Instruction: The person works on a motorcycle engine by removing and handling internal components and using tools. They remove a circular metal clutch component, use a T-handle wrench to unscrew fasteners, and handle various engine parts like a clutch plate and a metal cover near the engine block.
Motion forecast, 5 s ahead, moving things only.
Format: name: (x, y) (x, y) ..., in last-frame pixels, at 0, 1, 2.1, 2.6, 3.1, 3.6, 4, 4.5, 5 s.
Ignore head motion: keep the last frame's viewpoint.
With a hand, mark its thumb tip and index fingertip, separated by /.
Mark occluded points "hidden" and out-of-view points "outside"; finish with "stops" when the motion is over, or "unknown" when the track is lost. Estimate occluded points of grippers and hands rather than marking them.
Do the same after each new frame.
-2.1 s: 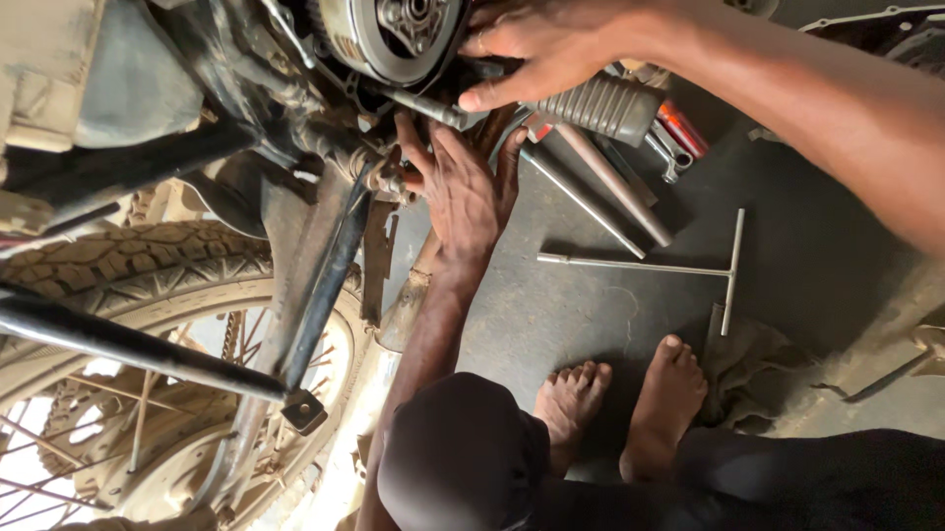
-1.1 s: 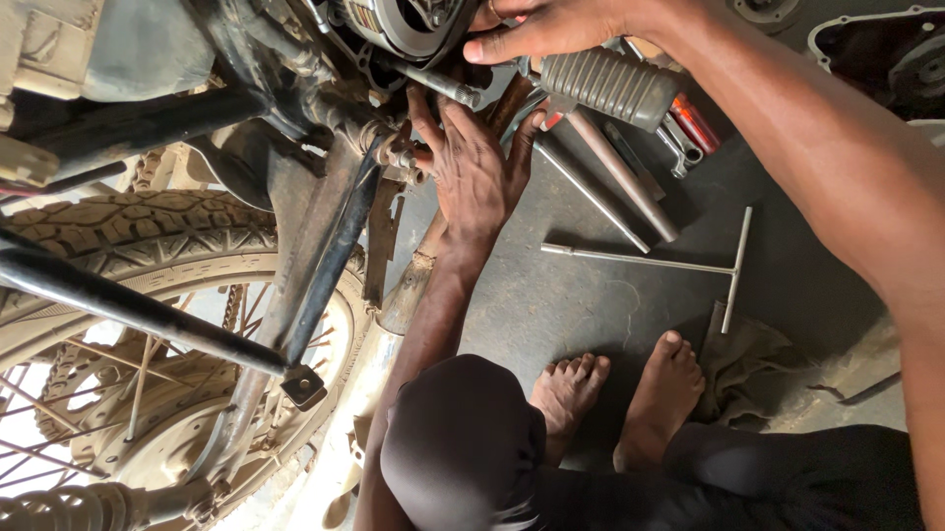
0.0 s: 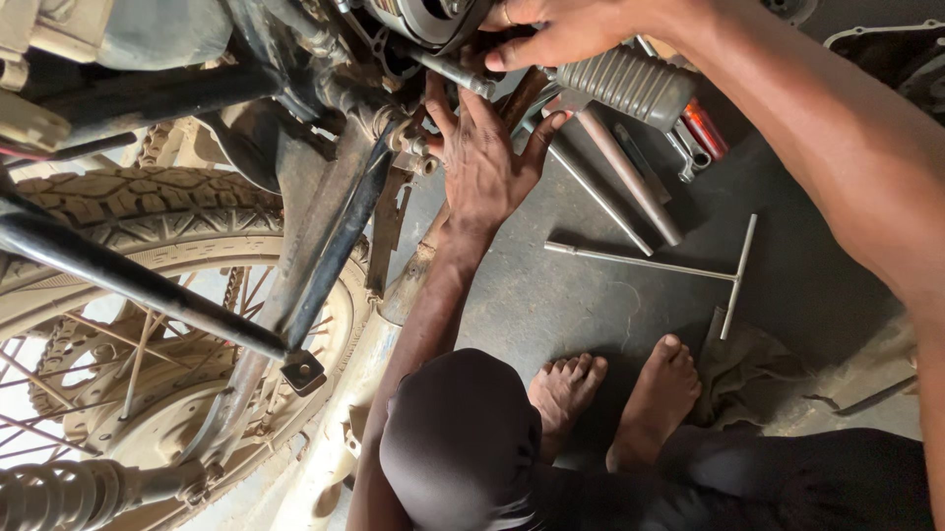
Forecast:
curved dark metal guard plate: hidden hidden hidden outside (487, 14) outside outside outside (585, 106)
left hand: (561, 118)/(485, 60) (555, 114)/(465, 67) (544, 108)/(467, 74) (499, 109)/(436, 82) (524, 110)/(418, 62) (522, 110)/(421, 60) (520, 114)/(416, 54) (516, 106)/(408, 51) (532, 177)/(475, 136)
right hand: (503, 62)/(496, 31) (505, 61)/(521, 1) outside outside outside outside outside outside unknown

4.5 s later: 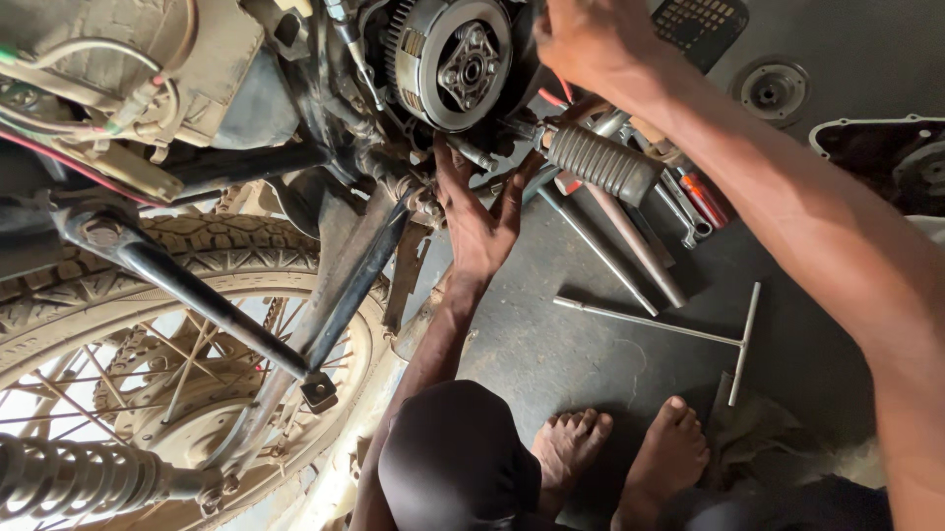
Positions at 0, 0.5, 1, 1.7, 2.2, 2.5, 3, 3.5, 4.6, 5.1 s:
curved dark metal guard plate: (524, 66) (579, 174) (640, 294) (607, 303) (621, 304) (617, 306) (598, 290) (598, 291) hidden (924, 168)
left hand: (518, 178)/(431, 136) (530, 236)/(481, 202) (615, 295)/(636, 312) (592, 308)/(596, 339) (603, 313)/(604, 346) (603, 318)/(597, 346) (585, 311)/(587, 331) (588, 309)/(583, 333) (603, 304)/(619, 325) (592, 306)/(604, 322)

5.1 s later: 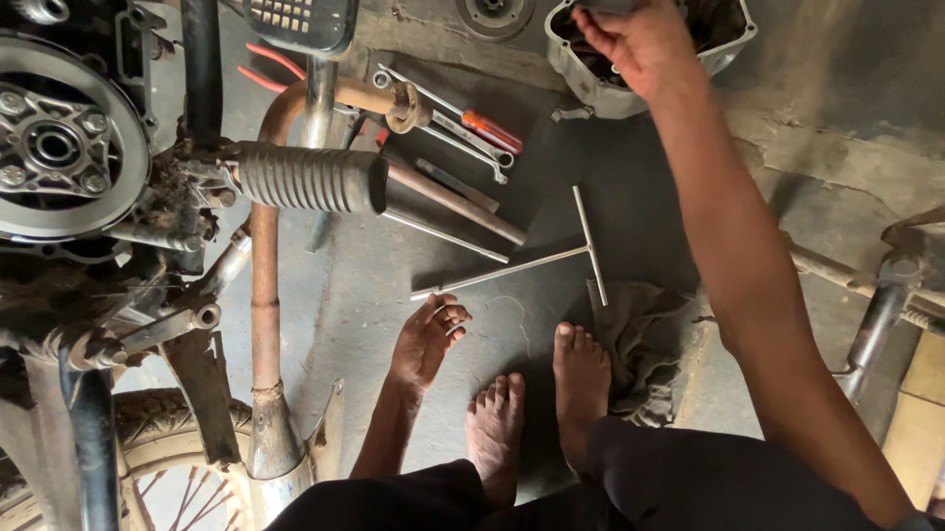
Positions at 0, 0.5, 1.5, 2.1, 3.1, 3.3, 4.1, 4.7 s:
curved dark metal guard plate: (608, 7) (611, 26) (609, 67) (597, 67) (581, 80) stops
steel T-handle wrench: (517, 267) (517, 267) (517, 267) (517, 267) (517, 267) (517, 267) (517, 289) (487, 300)
left hand: (430, 298)/(451, 303) (419, 300)/(436, 302) (411, 300)/(434, 304) (412, 303)/(434, 306) (415, 329)/(432, 304) (398, 344)/(412, 312) (408, 323)/(412, 309) (355, 351)/(355, 319)
right hand: (595, 9)/outside (613, 9)/outside (654, 81)/(647, 72) (632, 85)/(616, 59) (510, 226)/(508, 201) (502, 260)/(496, 235) (568, 274)/(564, 266) (580, 258)/(561, 260)

